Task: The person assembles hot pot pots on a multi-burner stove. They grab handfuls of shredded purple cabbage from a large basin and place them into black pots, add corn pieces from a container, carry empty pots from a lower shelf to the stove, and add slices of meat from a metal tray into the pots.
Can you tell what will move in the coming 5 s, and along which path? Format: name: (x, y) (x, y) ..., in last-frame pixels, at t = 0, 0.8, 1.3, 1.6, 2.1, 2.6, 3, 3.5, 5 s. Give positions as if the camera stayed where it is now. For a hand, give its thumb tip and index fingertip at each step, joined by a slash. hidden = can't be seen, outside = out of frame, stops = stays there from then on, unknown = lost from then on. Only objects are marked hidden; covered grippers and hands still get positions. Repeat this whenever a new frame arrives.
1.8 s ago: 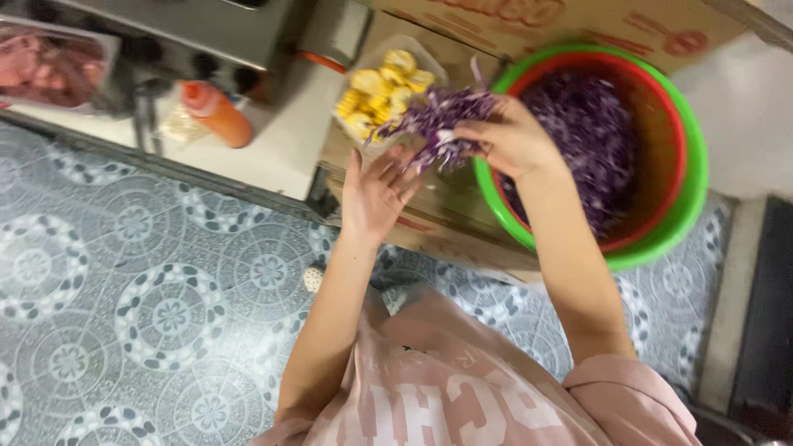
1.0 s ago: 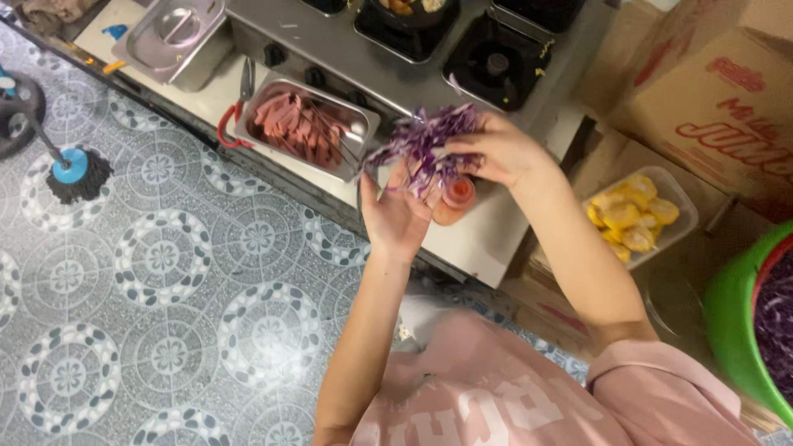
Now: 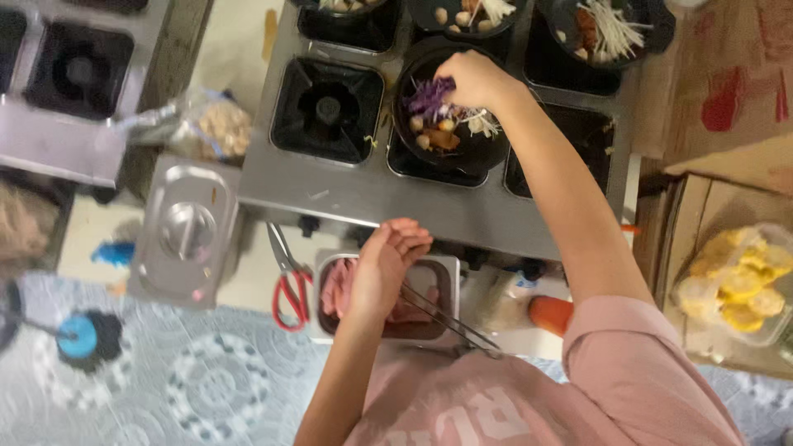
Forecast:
handful of shredded purple cabbage: (430, 97) (450, 100) stops
left hand: (385, 226)/(411, 226) (393, 221)/(413, 225) (427, 244)/(448, 244) (446, 269)/(464, 257) (562, 387)/(563, 372) (754, 441)/(750, 434) outside outside outside
right hand: (444, 100)/(434, 87) (478, 81)/(460, 72) (493, 107)/(484, 101) (509, 238)/(503, 223) (604, 401)/(596, 393) outside outside outside outside

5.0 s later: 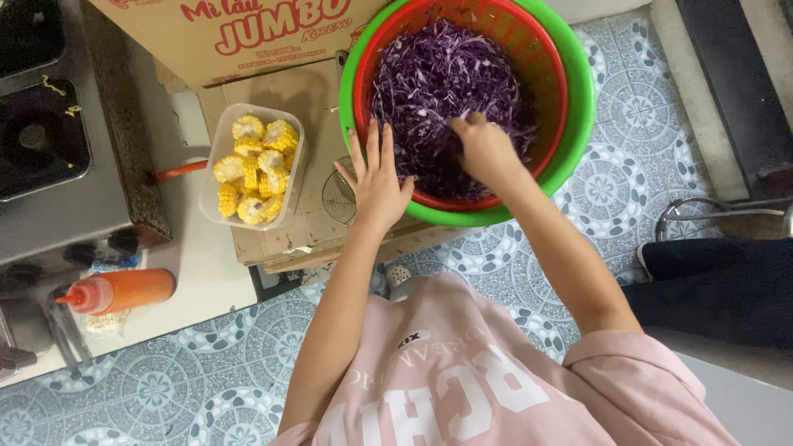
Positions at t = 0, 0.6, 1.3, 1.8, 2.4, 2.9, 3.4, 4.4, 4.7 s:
handful of shredded purple cabbage: hidden (484, 108) (481, 85) (401, 81) (168, 201) (67, 135) outside outside outside
left hand: (411, 181)/(386, 124) (418, 178)/(387, 117) (401, 137)/(381, 114) (329, 137)/(374, 128) (153, 237)/(182, 225) (58, 204)/(76, 184) outside outside outside
right hand: (457, 151)/(453, 119) (476, 114)/(475, 96) (487, 77)/(482, 57) (391, 71)/(390, 51) (144, 205)/(128, 193) (35, 135)/(25, 123) outside outside outside

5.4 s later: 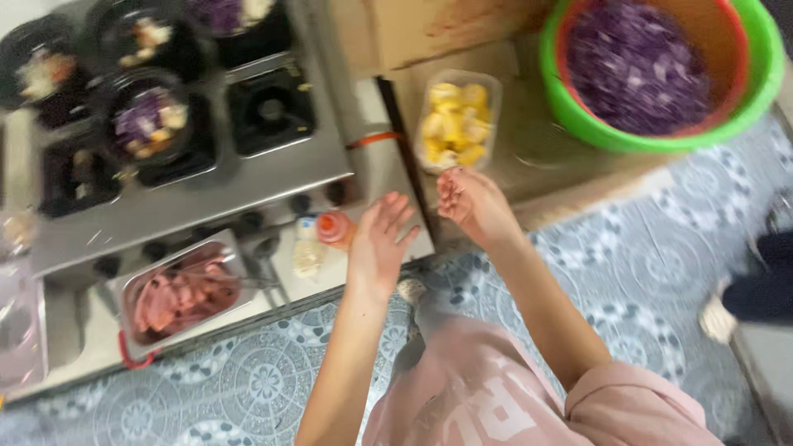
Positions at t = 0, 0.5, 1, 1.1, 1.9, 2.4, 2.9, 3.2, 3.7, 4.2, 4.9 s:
handful of shredded purple cabbage: hidden hidden (589, 90) (597, 80) (566, 91) (367, 195) (251, 169) (171, 59) (139, 37) (104, 32) hidden
left hand: (375, 207)/(393, 198) (502, 187)/(520, 189) (583, 146)/(586, 150) (584, 142)/(587, 145) (487, 138)/(515, 134) (322, 240)/(348, 224) (223, 229)/(246, 210) (159, 196)/(178, 182) (115, 197)/(128, 192) (150, 187)/(162, 183) (316, 267)/(333, 266)
right hand: (457, 172)/(448, 181) (629, 112)/(629, 103) (590, 110)/(580, 84) (596, 94)/(596, 68) (563, 101)/(552, 70) (369, 203)/(344, 187) (244, 172)/(219, 164) (160, 58)/(153, 55) (135, 41)/(133, 12) (134, 24)/(132, 25) (356, 266)/(346, 253)

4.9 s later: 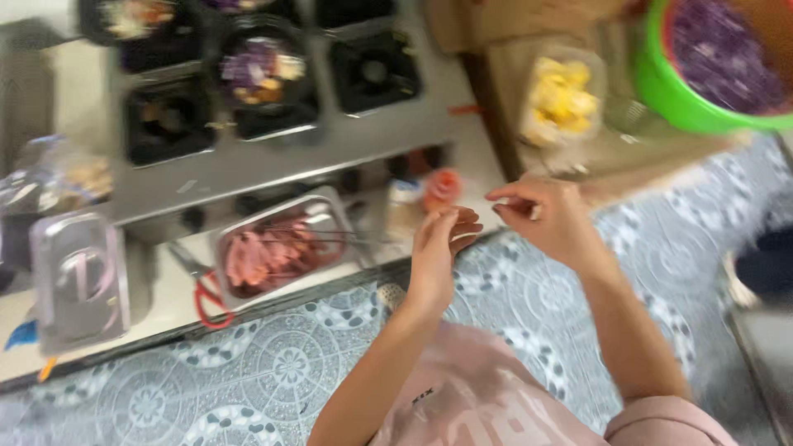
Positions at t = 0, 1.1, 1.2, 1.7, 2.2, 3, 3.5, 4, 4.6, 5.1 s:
handful of shredded purple cabbage: hidden hidden hidden hidden (699, 52) (735, 38) (655, 95) (458, 195) (296, 126) (197, 26)
left hand: (450, 215)/(465, 215) (671, 161)/(675, 162) (661, 144)/(663, 143) (632, 106)/(632, 110) (634, 99)/(638, 102) (632, 118)/(635, 122) (567, 133)/(588, 127) (406, 236)/(421, 217) (249, 194)/(269, 181) (169, 128)/(185, 124)
right hand: (504, 210)/(494, 197) (719, 139)/(717, 134) (702, 112)/(704, 103) (648, 84)/(644, 31) (689, 56)/(699, 34) (756, 41)/(752, 13) (669, 91)/(651, 66) (468, 188)/(433, 177) (304, 117)/(278, 103) (194, 9)/outside

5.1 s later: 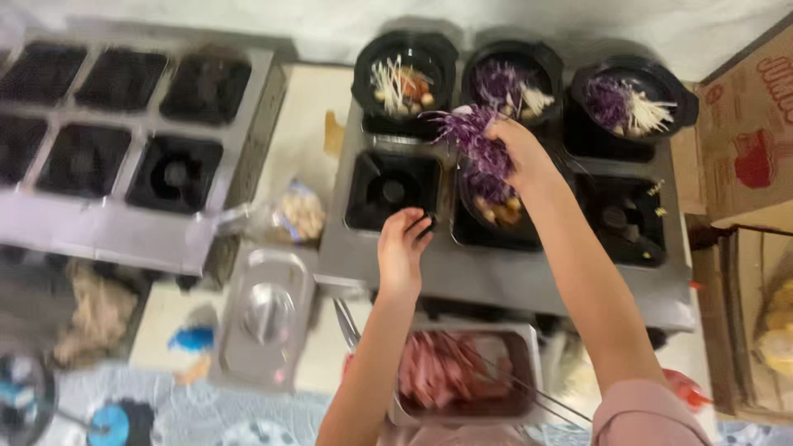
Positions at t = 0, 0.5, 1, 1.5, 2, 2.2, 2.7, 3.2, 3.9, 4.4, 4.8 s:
handful of shredded purple cabbage: (478, 139) (416, 77) (416, 86) stops
left hand: (398, 212)/(409, 209) (373, 208)/(382, 204) (397, 220)/(405, 217) (420, 270)/(437, 266) (456, 360)/(465, 354) (464, 384)/(469, 376) outside outside outside/(792, 406) (760, 348)/(757, 339) (764, 344)/(772, 320)
right hand: (485, 125)/(468, 106) (412, 84)/(408, 59) (423, 85)/(421, 79) (456, 281)/(454, 271) (557, 435)/(566, 427) (572, 443)/(577, 430) outside outside outside outside outside

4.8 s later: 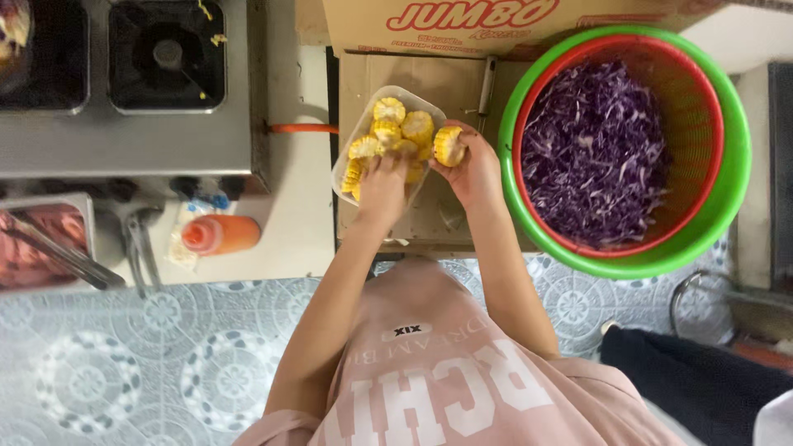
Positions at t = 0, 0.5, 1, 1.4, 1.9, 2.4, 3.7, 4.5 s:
yellow corn cob piece: (450, 146) (425, 133) (291, 114) (165, 84) outside outside hidden hidden
yellow corn cob piece: hidden (376, 152) (151, 92) (10, 34) (29, 52) (16, 66) stops
left hand: (401, 185)/(407, 159) (385, 165)/(356, 132) (174, 108)/(139, 94) (32, 46)/outside (45, 47)/(37, 41) (141, 99)/(122, 85) (359, 155)/(362, 138) (352, 158)/(343, 145)
right hand: (464, 136)/(449, 124) (438, 123)/(423, 110) (299, 105)/(292, 96) (166, 71)/(164, 62) outside outside (448, 169)/(445, 150) (458, 183)/(450, 164)

